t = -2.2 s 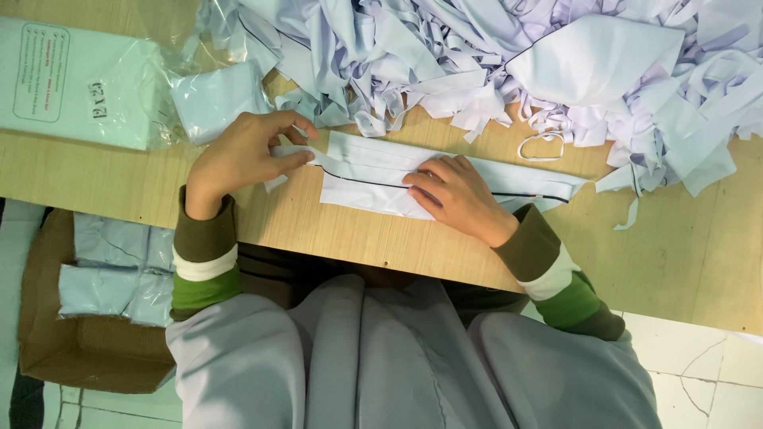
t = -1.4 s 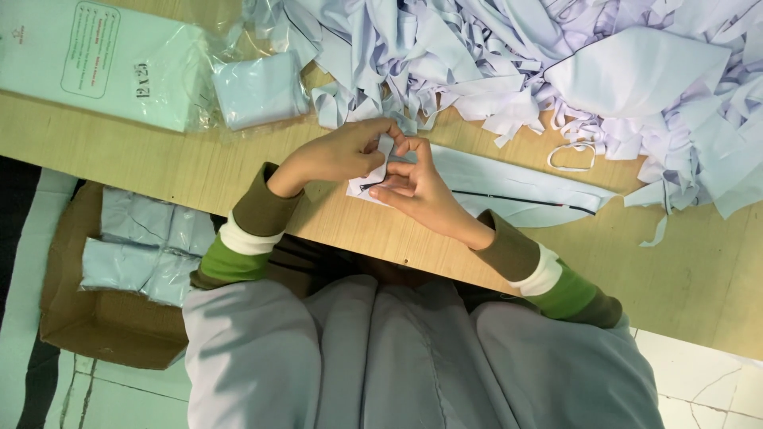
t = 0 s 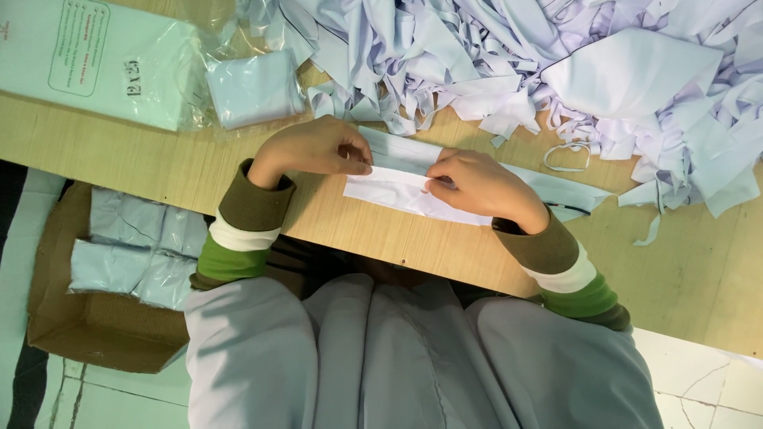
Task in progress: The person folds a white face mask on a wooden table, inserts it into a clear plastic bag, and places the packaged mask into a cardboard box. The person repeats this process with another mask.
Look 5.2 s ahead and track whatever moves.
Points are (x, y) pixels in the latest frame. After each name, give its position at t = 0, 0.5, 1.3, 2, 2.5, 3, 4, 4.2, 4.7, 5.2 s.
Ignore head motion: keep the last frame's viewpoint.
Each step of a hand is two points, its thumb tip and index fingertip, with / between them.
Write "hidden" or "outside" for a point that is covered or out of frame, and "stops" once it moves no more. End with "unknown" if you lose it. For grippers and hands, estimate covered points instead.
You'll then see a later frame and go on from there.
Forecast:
short white fabric strip: (399, 180) (406, 187) (402, 185) (418, 190) stops
long white fabric strip: hidden hidden hidden (454, 58) (490, 66) (513, 81) (524, 108) (587, 77) (531, 190) (531, 161)
left hand: (370, 169)/(369, 169) (363, 173)/(370, 160) (369, 176)/(369, 165) (427, 55)/(444, 27) (465, 74)/(459, 60) (453, 60)/(458, 41) (513, 123)/(530, 100) (448, 155)/(443, 128) (469, 73)/(448, 62) (495, 131)/(496, 126)
right hand: (429, 181)/(437, 196) (446, 202)/(447, 188) (450, 206)/(448, 198) (450, 62)/(458, 58) (513, 62)/(516, 67) (580, 114)/(567, 113) (527, 115)/(516, 82) (609, 56)/(585, 49) (576, 110)/(544, 137) (515, 139)/(504, 170)

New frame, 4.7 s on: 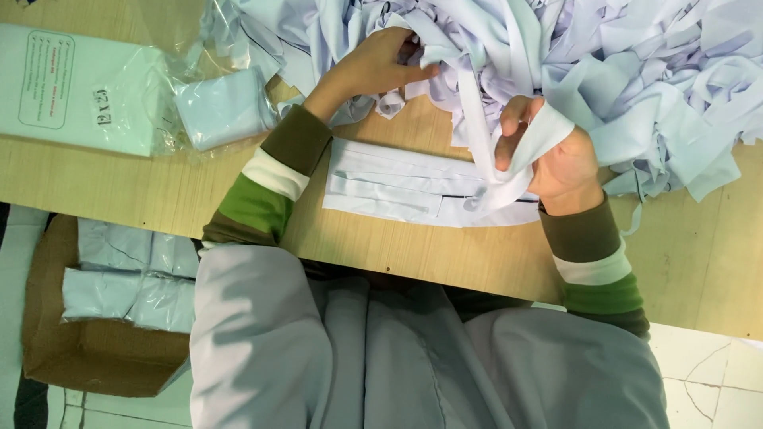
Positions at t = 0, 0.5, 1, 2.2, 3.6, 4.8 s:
long white fabric strip: (507, 185) (503, 156) (480, 184) (496, 120) (468, 179) (484, 189)
left hand: (438, 73)/(417, 64) (465, 129)/(466, 124) (410, 216)/(381, 202) (397, 168)/(369, 173) (450, 199)/(456, 205) (362, 175)/(380, 163)
right hand: (542, 102)/(512, 132) (487, 135)/(480, 167) (542, 96)/(526, 114) (570, 61)/(569, 42) (485, 198)/(478, 205) (598, 210)/(608, 223)

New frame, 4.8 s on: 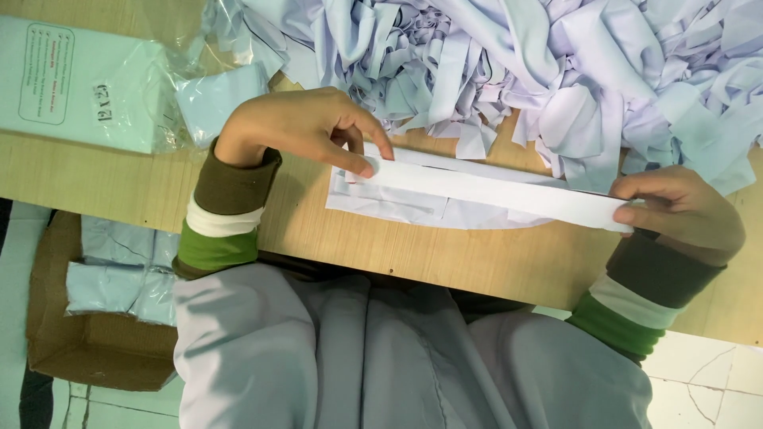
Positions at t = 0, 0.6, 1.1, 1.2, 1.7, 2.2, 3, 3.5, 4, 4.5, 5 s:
long white fabric strip: (495, 191) (514, 189) (530, 189) (531, 190) (525, 196) (522, 197) (519, 195) (539, 199) (551, 208) (503, 190) (484, 180)
left hand: (370, 176)/(388, 162) (364, 160)/(358, 163) (365, 160)/(352, 158) (364, 158)/(351, 155) (352, 151)/(346, 154) (357, 148)/(353, 153) (414, 181)/(419, 174) (432, 183)/(429, 183) (431, 185)/(431, 182) (433, 185)/(440, 178) (476, 222)/(490, 208)
right hand: (612, 213)/(622, 227) (641, 207)/(644, 214) (673, 207)/(679, 213) (676, 209)/(681, 214) (655, 207)/(658, 209) (646, 206)/(651, 208) (612, 197)/(627, 216) (656, 213)/(666, 216) (701, 218)/(716, 202) (522, 190)/(516, 180) (491, 170)/(494, 163)

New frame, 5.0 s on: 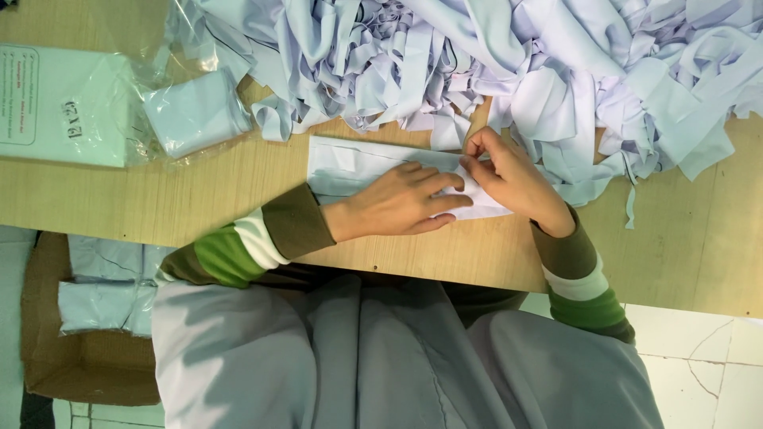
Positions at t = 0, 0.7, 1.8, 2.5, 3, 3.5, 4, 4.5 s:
long white fabric strip: (459, 173) (480, 188) (464, 180) (462, 184) (452, 177) (440, 176) (425, 171) (425, 173)
left hand: (453, 215)/(465, 200) (436, 234)/(457, 209) (395, 143)/(399, 140) (387, 167)/(390, 171) (375, 177)/(374, 174) (330, 159)/(321, 160) (286, 155)/(293, 151) (315, 179)/(338, 163)
right hand: (466, 162)/(469, 155) (584, 197)/(602, 168) (576, 149)/(564, 163) (562, 164)/(572, 169) (530, 193)/(533, 185) (555, 184)/(556, 186) (567, 178)/(566, 176) (549, 193)/(569, 210)

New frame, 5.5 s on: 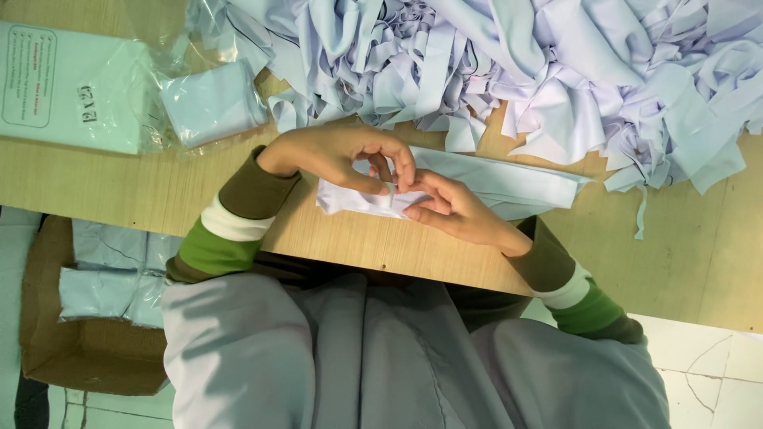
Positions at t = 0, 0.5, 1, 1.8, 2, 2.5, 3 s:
long white fabric strip: (441, 173) (415, 177) (415, 178) (414, 170) (418, 169) (423, 169) (431, 173)
left hand: (385, 193)/(410, 183) (373, 193)/(390, 167) (359, 178)/(364, 173) (342, 150)/(355, 147) (341, 150)/(353, 141) (348, 155)/(353, 134) (349, 158)/(350, 148)
right hand: (409, 213)/(401, 183) (431, 185)/(427, 184) (436, 191)/(438, 183) (470, 186)/(464, 173) (485, 181)/(479, 163) (498, 178)/(496, 167) (511, 177)/(516, 169)

